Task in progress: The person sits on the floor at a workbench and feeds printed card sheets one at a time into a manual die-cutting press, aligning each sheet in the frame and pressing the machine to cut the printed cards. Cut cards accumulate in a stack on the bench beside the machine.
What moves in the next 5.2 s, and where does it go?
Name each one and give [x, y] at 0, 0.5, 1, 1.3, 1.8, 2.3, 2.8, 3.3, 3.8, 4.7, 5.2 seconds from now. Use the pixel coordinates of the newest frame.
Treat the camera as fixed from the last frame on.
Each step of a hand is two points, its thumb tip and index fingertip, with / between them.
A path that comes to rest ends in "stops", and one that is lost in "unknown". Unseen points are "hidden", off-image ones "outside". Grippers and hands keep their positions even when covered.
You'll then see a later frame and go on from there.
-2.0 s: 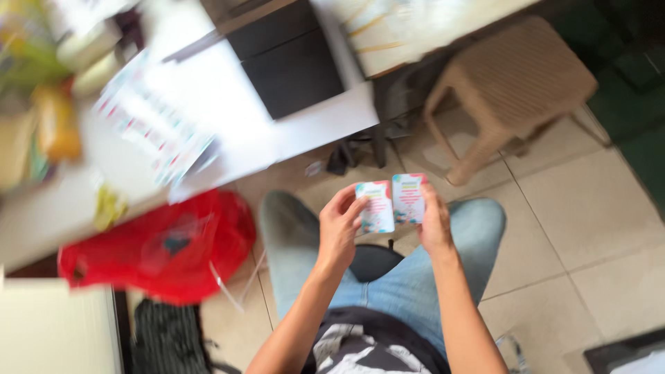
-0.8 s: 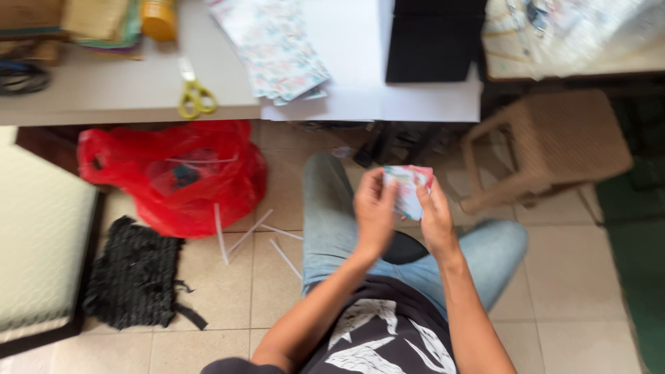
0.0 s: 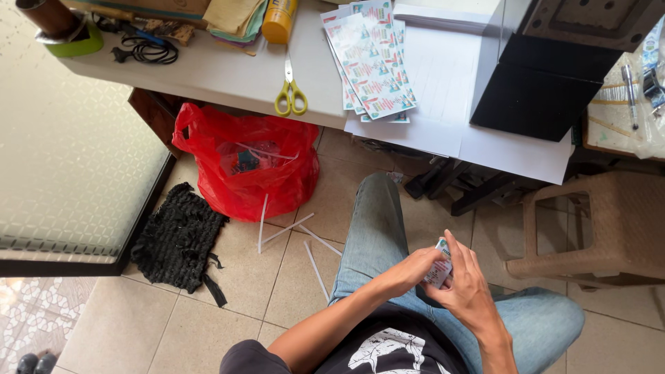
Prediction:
cut printed card: [439, 265] [329, 99] [294, 83] stops
cut printed card: [396, 178] [396, 178] [396, 178] [396, 178] [396, 178] [396, 178] [396, 178] [387, 190] [382, 189] [434, 258] [505, 276]
yellow-handled scissors: [290, 88] [290, 88] [263, 86] [247, 97] stops
left hand: [439, 257]/[448, 267] [321, 95]/[321, 92] [281, 82]/[277, 87] [303, 113]/[303, 108] [394, 243]/[397, 236] [379, 214]/[371, 212] [373, 196]/[377, 187] [374, 193]/[382, 180] [368, 190]/[375, 179] [417, 258]/[407, 253] [476, 225]/[490, 254]
right hand: [423, 287]/[448, 229] [431, 282]/[438, 253] [446, 299]/[450, 277] [444, 308]/[449, 288] [488, 279]/[493, 267] [502, 295]/[508, 287] [457, 337]/[457, 324] [471, 297]/[474, 289] [449, 303]/[453, 295] [477, 278]/[480, 273] [484, 280]/[485, 271]

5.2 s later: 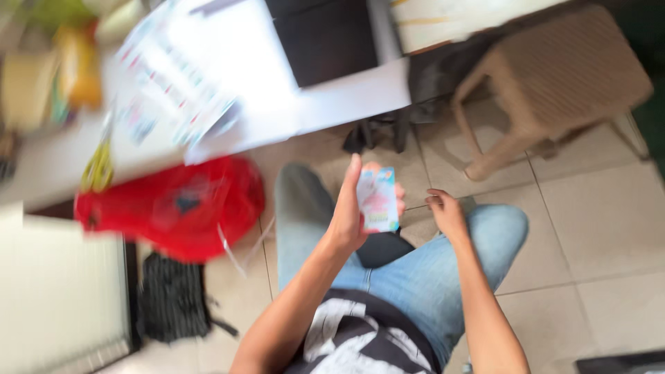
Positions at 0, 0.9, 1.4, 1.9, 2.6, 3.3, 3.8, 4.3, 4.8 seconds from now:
cut printed card: [378, 199] [303, 239] [299, 219] [295, 229] [292, 230] [290, 235] stops
left hand: [355, 161]/[382, 179] [281, 182]/[336, 206] [289, 207]/[305, 204] [284, 217]/[305, 215] [282, 214]/[306, 206] [280, 222]/[302, 213] stops
right hand: [425, 193]/[425, 184] [333, 206]/[330, 190] [333, 233]/[329, 223] [330, 241]/[325, 231] [338, 235]/[333, 242] [341, 240]/[330, 240] stops

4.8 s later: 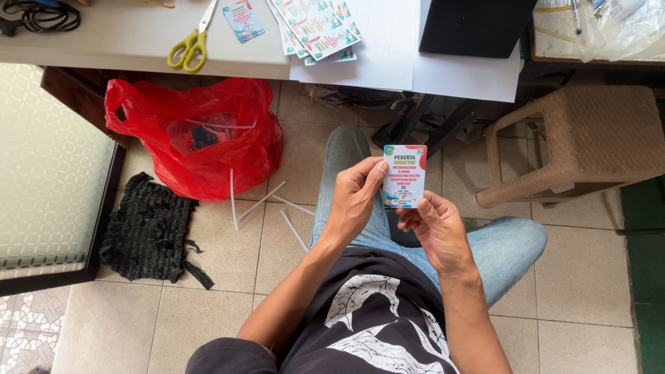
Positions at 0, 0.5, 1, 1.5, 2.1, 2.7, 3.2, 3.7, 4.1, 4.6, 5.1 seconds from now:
cut printed card: [404, 177] [407, 177] [407, 176] [407, 178] [407, 179] [405, 179] [405, 173] [293, 89] [240, 18] stops
left hand: [384, 164]/[399, 163] [386, 164]/[402, 163] [387, 165]/[402, 163] [388, 164]/[403, 165] [387, 166]/[402, 166] [389, 170]/[399, 168] [389, 170]/[393, 171] [288, 94]/[287, 86] [237, 75]/[243, 84] [366, 179]/[354, 145] [366, 161]/[345, 135]
right hand: [426, 202]/[405, 201] [429, 202]/[408, 202] [430, 203]/[408, 201] [430, 202]/[409, 201] [431, 205]/[409, 203] [427, 204]/[409, 204] [422, 195]/[410, 199] [401, 211]/[394, 211] [406, 210]/[399, 210] [385, 226]/[392, 215] unknown

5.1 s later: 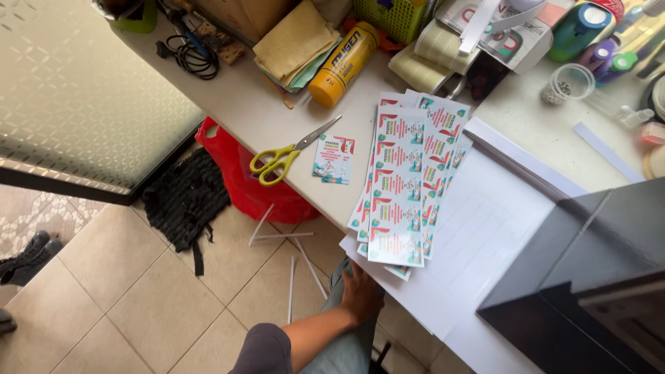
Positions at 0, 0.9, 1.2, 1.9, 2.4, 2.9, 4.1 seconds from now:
printed card sheet strip: [398, 185] [398, 185] [413, 190] [397, 196] outside [443, 294] outside
left hand: [381, 305]/[380, 265] [403, 299]/[410, 293] [391, 253]/[404, 246] [349, 240]/[365, 238] outside [370, 341]/[370, 293] outside

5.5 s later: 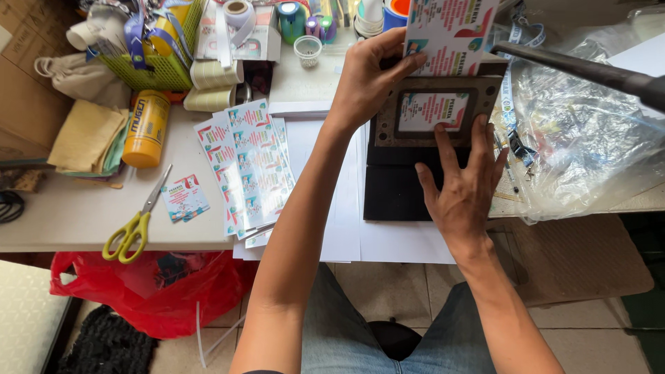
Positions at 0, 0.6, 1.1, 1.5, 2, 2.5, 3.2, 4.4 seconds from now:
printed card sheet strip: [445, 50] [445, 58] [442, 54] [441, 55] [442, 57] [444, 57] [447, 63] [444, 64]
left hand: [423, 58]/[426, 34] [424, 63]/[426, 35] [421, 65]/[425, 37] [421, 66]/[423, 36] [422, 67]/[425, 39] [422, 66]/[425, 34] [426, 62]/[428, 35] [424, 66]/[426, 53]
right hand: [416, 166]/[438, 131] [416, 166]/[440, 132] [417, 166]/[437, 133] [421, 165]/[435, 135] [423, 165]/[436, 136] [425, 164]/[437, 136] [431, 162]/[443, 135] [431, 165]/[442, 135]

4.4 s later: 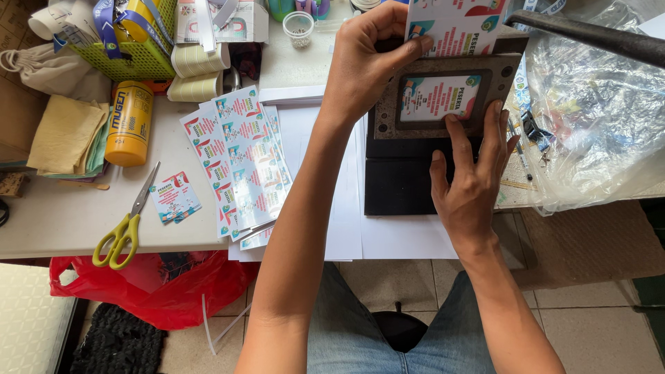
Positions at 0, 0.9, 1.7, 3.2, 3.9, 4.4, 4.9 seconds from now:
printed card sheet strip: [451, 39] [451, 40] [449, 38] [438, 22] [440, 14] [442, 8] [445, 6]
left hand: [429, 43]/[430, 28] [428, 44]/[430, 22] [427, 44]/[428, 10] [419, 34]/[402, 25] [417, 103]/[355, 61] stops
right hand: [436, 153]/[448, 121] [439, 152]/[446, 122] [440, 153]/[445, 121] [439, 146]/[441, 111] [435, 151]/[441, 111] [440, 155]/[455, 110] [470, 137]/[497, 94]

